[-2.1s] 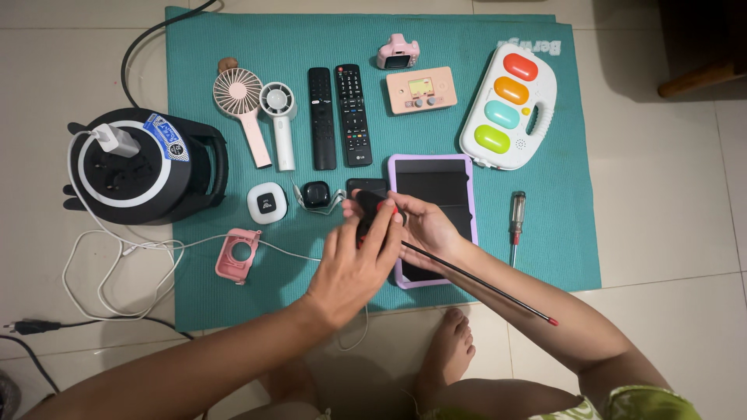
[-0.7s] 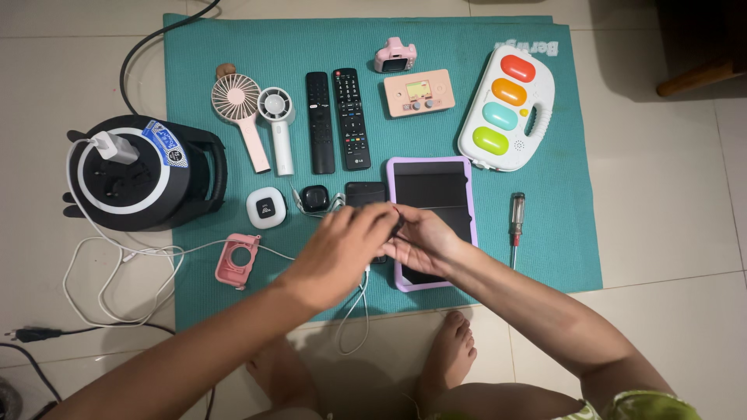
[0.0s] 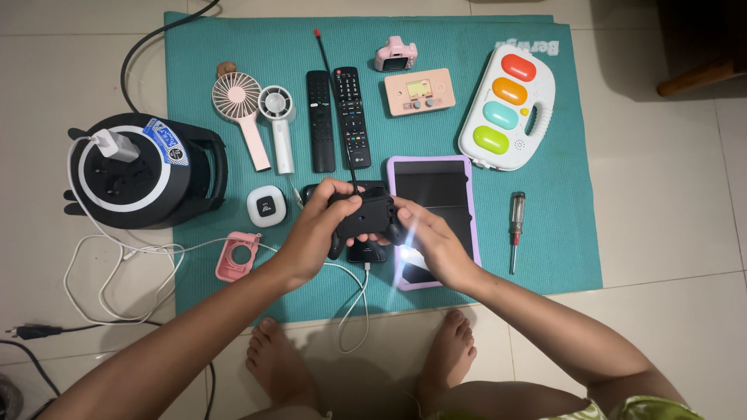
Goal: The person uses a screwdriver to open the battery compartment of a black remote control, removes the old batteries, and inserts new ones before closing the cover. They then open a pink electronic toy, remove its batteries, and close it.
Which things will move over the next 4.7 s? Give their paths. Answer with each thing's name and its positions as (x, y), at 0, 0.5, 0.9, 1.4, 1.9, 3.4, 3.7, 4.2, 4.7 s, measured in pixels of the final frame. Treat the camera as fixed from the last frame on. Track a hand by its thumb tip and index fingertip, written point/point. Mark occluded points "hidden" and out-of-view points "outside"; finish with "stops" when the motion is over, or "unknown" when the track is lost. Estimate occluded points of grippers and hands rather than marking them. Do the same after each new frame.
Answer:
black remote controller with antenna: (368, 218) (360, 219) (358, 221) (375, 217) (362, 187) (371, 194) (386, 191) (393, 191) (398, 208)
black battery cover: (366, 218) (359, 221) (358, 222) (374, 220) hidden hidden (386, 193) (392, 191) (398, 208)
left hand: (353, 200)/(357, 197) (339, 196)/(355, 198) (337, 197)/(353, 202) (357, 208)/(361, 182) (335, 164)/(370, 163) (336, 171)/(381, 189) (365, 180)/(383, 204) (371, 193)/(384, 199) (346, 166)/(393, 179)
right hand: (405, 210)/(377, 203) (402, 222)/(385, 202) (402, 223)/(384, 204) (383, 198)/(364, 212) (354, 215)/(367, 163) (378, 214)/(377, 181) (408, 173)/(389, 184) (420, 167)/(392, 187) (420, 168)/(398, 191)

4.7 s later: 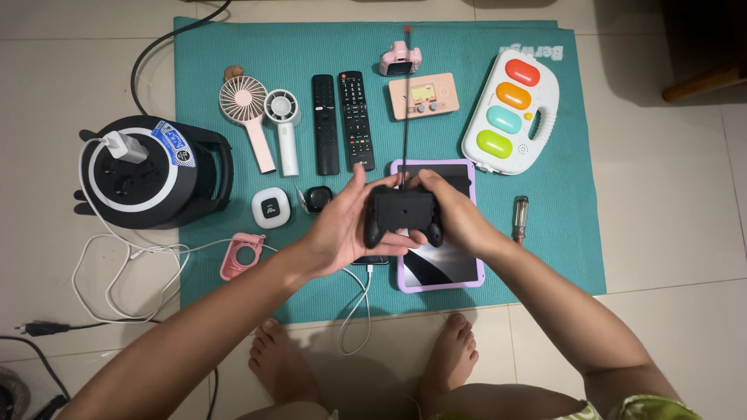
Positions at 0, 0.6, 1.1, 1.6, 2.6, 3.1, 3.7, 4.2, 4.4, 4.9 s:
black remote controller with antenna: (404, 212) (387, 200) (385, 201) (386, 205) (389, 206) (389, 206) (385, 207) (387, 202) (389, 202) (394, 207)
black battery cover: (404, 212) (384, 201) (384, 204) (386, 207) (416, 254) hidden hidden hidden hidden (485, 235)
blue and white AA battery: hidden hidden hidden hidden (394, 209) (394, 206) (392, 207) (391, 233) (389, 226) (478, 195)
left hand: (353, 170)/(399, 184) (361, 183)/(384, 168) (362, 191)/(385, 166) (361, 199)/(377, 174) (356, 189)/(384, 170) (362, 194)/(378, 172) (355, 196)/(369, 175) (353, 187)/(379, 166) (354, 190)/(381, 173) (361, 191)/(380, 175)
right hand: (426, 173)/(404, 195) (438, 201)/(434, 188) (435, 205)/(426, 186) (409, 222)/(424, 192) (443, 252)/(434, 243) (401, 227)/(417, 187) (388, 217)/(413, 188) (403, 255)/(399, 262) (405, 265)/(394, 268) (524, 176)/(515, 168)

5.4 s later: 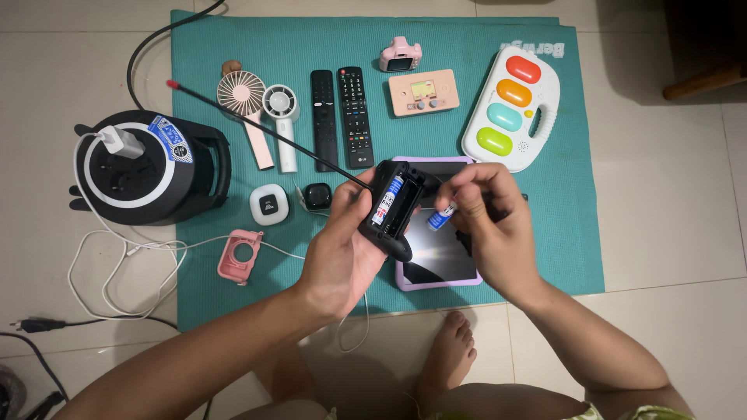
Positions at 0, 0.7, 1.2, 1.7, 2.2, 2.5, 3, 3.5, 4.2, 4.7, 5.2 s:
black remote controller with antenna: (394, 207) (392, 210) (391, 213) (393, 218) (389, 224) (395, 222) (393, 225) (393, 226) (394, 229) (397, 230) (339, 217)
blue and white AA battery: (442, 216) (429, 236) (432, 239) hidden hidden hidden hidden hidden (480, 222) stops
blue and white AA battery: (386, 201) (386, 205) (387, 212) (391, 212) (398, 215) (393, 210) (388, 217) (388, 219) (493, 176) (490, 183) (486, 180)
left hand: (361, 193)/(381, 173) (361, 196)/(382, 177) (364, 203)/(382, 182) (371, 218)/(373, 195) (369, 220)/(372, 200) (364, 217)/(375, 198) (364, 219)/(375, 197) (359, 215)/(374, 199) (360, 211)/(378, 199) (366, 215)/(387, 198) (344, 195)/(334, 202)
right hand: (468, 186)/(458, 186) (429, 206)/(419, 188) (392, 238)/(406, 196) (384, 240)/(412, 192) (401, 230)/(399, 205) (377, 263)/(384, 224) (399, 231)/(381, 220) (401, 245)/(379, 234) (513, 176)/(494, 163) (511, 186)/(494, 169) (503, 182)/(488, 167)

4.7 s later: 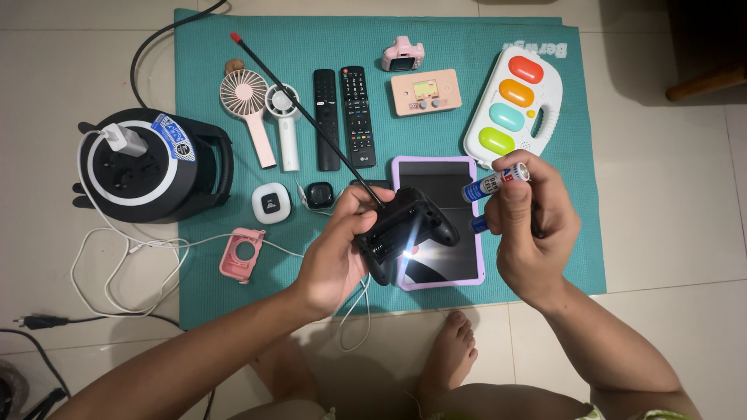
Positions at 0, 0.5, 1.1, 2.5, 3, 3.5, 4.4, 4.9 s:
black remote controller with antenna: (399, 229) (341, 215) (306, 143) (382, 205) (390, 210) (392, 217) (386, 223) (386, 219)
blue and white AA battery: (481, 224) (479, 221) (488, 222) hidden (418, 245) hidden hidden (409, 205)
blue and white AA battery: (495, 182) (491, 179) (506, 182) (399, 232) (375, 242) (385, 220) (383, 222) (381, 212)
left hand: (368, 213)/(390, 196) (346, 193)/(336, 200) (323, 157)/(325, 151) (353, 178)/(368, 182) (362, 190)/(375, 189) (363, 196)/(376, 192) (367, 206)/(372, 198) (359, 203)/(369, 197)
right hand: (516, 186)/(498, 168) (508, 181)/(493, 166) (524, 186)/(510, 170) (399, 251)/(399, 230) (379, 259)/(364, 258) (390, 245)/(373, 225) (394, 235)/(401, 217) (414, 210)/(423, 187)

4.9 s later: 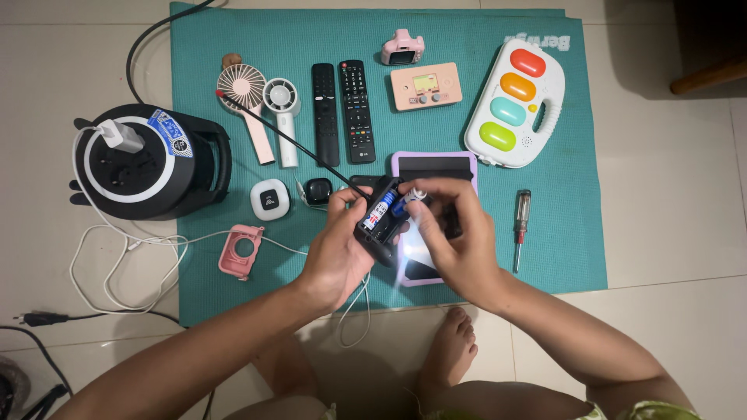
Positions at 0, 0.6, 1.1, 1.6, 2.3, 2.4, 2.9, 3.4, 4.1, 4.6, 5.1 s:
black remote controller with antenna: (385, 217) (393, 210) (397, 210) (393, 210) (377, 223) (378, 232) (379, 202) (371, 147) (384, 123) (389, 117) (384, 141)
black battery cover: hidden hidden (431, 221) (399, 214) (379, 223) (378, 232) hidden hidden hidden hidden hidden
pink electronic toy with gray back: (426, 86) (426, 86) (426, 86) (426, 86) (426, 86) (426, 86) (426, 86) (426, 86) (443, 70) (444, 71) (426, 103)
left hand: (358, 202)/(367, 195) (364, 194)/(373, 183) (369, 195)/(377, 186) (365, 201)/(373, 190) (386, 224)/(373, 206) (378, 221)/(372, 214) (376, 194)/(386, 196) (371, 147)/(362, 138) (383, 114)/(377, 114) (381, 109)/(382, 91) (390, 111)/(396, 112)
right hand: (413, 209)/(422, 185) (404, 234)/(402, 206) (444, 201)/(447, 178) (419, 203)/(429, 192) (405, 215)/(401, 191) (402, 214)/(384, 210) (373, 240)/(386, 193) (408, 137)/(407, 130) (441, 113)/(429, 66) (441, 113)/(432, 64) (448, 103)/(416, 118)

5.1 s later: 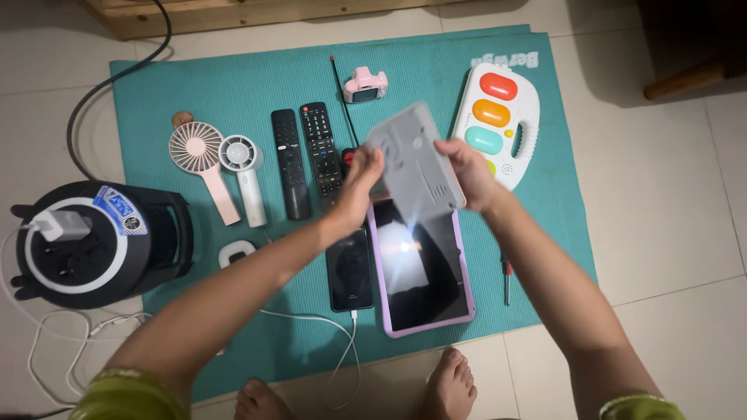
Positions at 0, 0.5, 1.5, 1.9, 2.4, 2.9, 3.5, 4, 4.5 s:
pink electronic toy with gray back: (416, 163) (395, 348) outside outside outside outside outside outside (372, 419)
screwdriver: (507, 268) (507, 268) (507, 268) (507, 268) (507, 268) (507, 268) (507, 268) (507, 268) (524, 258)
left hand: (377, 152)/(383, 146) (387, 296)/(374, 251) (359, 348)/(374, 288) (313, 325)/(375, 301) (376, 388)/(382, 341) (383, 381)/(388, 341) (391, 373)/(386, 317) (409, 359)/(397, 282) (384, 329)/(366, 271)
right hand: (439, 139)/(405, 151) (423, 241)/(380, 251) (373, 351)/(384, 281) (358, 394)/(380, 356) (379, 393)/(370, 386) outside/(366, 408) (381, 365)/(386, 355) (446, 259)/(434, 270) (517, 237)/(533, 241)

